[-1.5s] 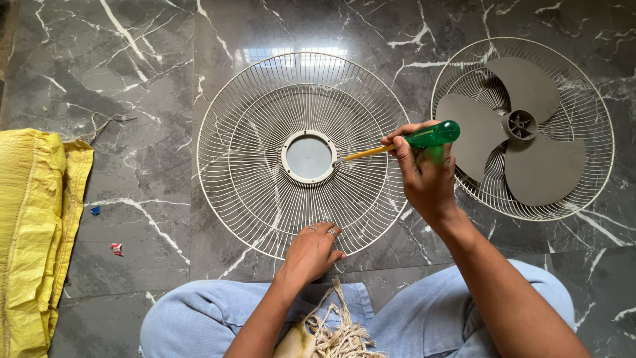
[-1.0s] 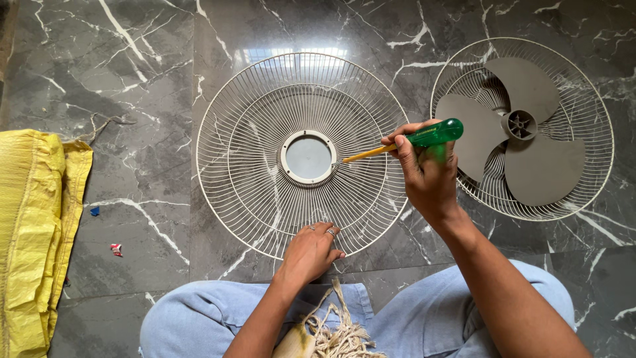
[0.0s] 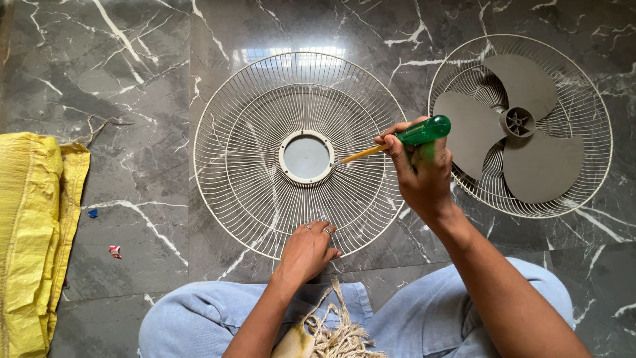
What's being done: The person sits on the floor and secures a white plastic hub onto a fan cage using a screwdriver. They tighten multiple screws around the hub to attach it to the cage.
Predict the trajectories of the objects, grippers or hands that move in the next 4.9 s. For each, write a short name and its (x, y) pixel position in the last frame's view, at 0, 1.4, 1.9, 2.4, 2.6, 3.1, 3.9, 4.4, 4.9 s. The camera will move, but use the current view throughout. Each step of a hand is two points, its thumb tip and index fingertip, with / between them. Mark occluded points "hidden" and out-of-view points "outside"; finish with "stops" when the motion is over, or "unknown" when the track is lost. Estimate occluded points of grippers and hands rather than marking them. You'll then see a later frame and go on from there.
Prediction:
green-handled screwdriver: (396, 143) (376, 160) (375, 155) (370, 156) (367, 155) (368, 159) (369, 158) (366, 160) (372, 159)
left hand: (340, 254)/(333, 226) (355, 166)/(350, 166) (357, 158)/(364, 156) (358, 161)/(365, 153) (355, 163)/(358, 161) (345, 167)/(361, 149) (348, 164)/(363, 149) (348, 161)/(356, 162) (362, 166)/(363, 154)
right hand: (390, 135)/(402, 130) (344, 148)/(378, 149) (357, 167)/(374, 143) (362, 161)/(380, 135) (360, 176)/(376, 133) (363, 189)/(376, 145) (360, 189)/(387, 145) (372, 177)/(380, 148) (361, 170)/(381, 141)

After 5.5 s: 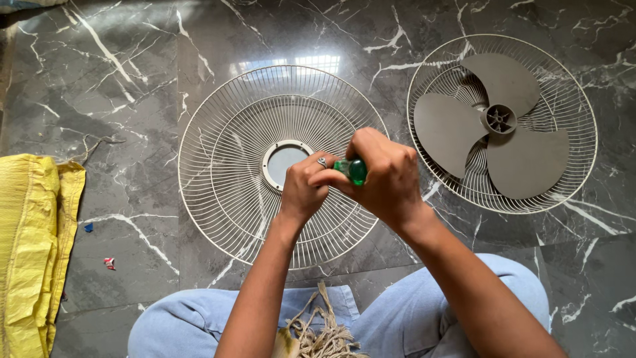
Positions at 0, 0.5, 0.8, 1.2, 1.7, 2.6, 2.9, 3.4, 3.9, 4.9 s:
green-handled screwdriver: (343, 168) (336, 168) (331, 169) (329, 175) (338, 182) (361, 131) (356, 162) (361, 171) (363, 160) (363, 164)
wire fan cage with white hub: (289, 166) (289, 166) (288, 170) (289, 172) (289, 173) (295, 174) (294, 176) (294, 179) (314, 183) (316, 186)
small metal screw: hidden hidden hidden hidden hidden hidden (304, 194) (304, 194) (316, 189) (315, 191)
left hand: (329, 172)/(344, 171) (338, 171)/(332, 162) (324, 170)/(331, 163) (316, 172)/(331, 157) (329, 177)/(331, 165) (296, 223)/(286, 200) (301, 221)/(289, 197) (311, 223)/(302, 198) (295, 206)/(288, 199) (296, 196)/(295, 199)
right hand: (319, 178)/(351, 156) (317, 183)/(343, 157) (324, 184)/(332, 161) (331, 183)/(319, 163) (312, 202)/(310, 182) (363, 123)/(369, 118) (358, 137)/(368, 139) (325, 186)/(323, 177) (331, 173)/(331, 167) (328, 176)/(332, 171)

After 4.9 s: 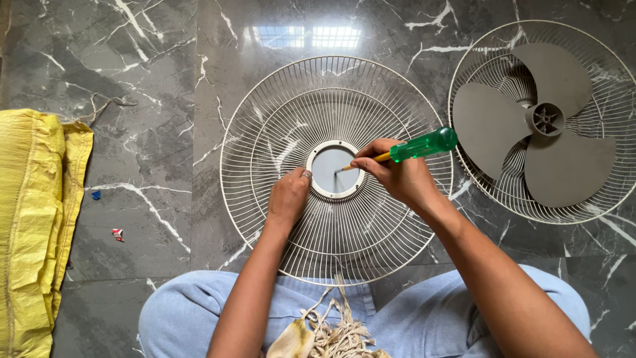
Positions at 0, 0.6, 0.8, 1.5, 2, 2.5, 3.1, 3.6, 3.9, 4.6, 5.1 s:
green-handled screwdriver: (396, 154) (443, 124) (433, 124) (399, 133) (402, 139) (393, 149) (388, 154) (388, 153) (385, 154) (356, 174) hidden
wire fan cage with white hub: (335, 170) (335, 169) (335, 169) (332, 163) (333, 162) (331, 163) (331, 163) (331, 162) (331, 162) (331, 163) (365, 180)
small metal screw: (336, 177) (347, 150) (343, 160) (335, 181) (317, 182) (312, 185) (313, 185) (312, 184) (313, 184) hidden hidden
left hand: (307, 177)/(306, 179) (313, 192)/(307, 174) (313, 193)/(307, 173) (317, 192)/(308, 176) (317, 195)/(315, 176) (309, 184)/(314, 178) (313, 189)/(308, 172) (310, 185)/(309, 172) (311, 185)/(308, 173) (309, 188)/(309, 171) (485, 178)/(469, 153)
right hand: (354, 164)/(358, 158) (392, 134)/(394, 128) (384, 139)/(388, 133) (365, 149)/(370, 143) (358, 155)/(364, 151) (348, 164)/(358, 160) (345, 167)/(355, 163) (344, 168)/(353, 162) (343, 169)/(352, 163) (322, 174)/(346, 176) (343, 173)/(345, 155)

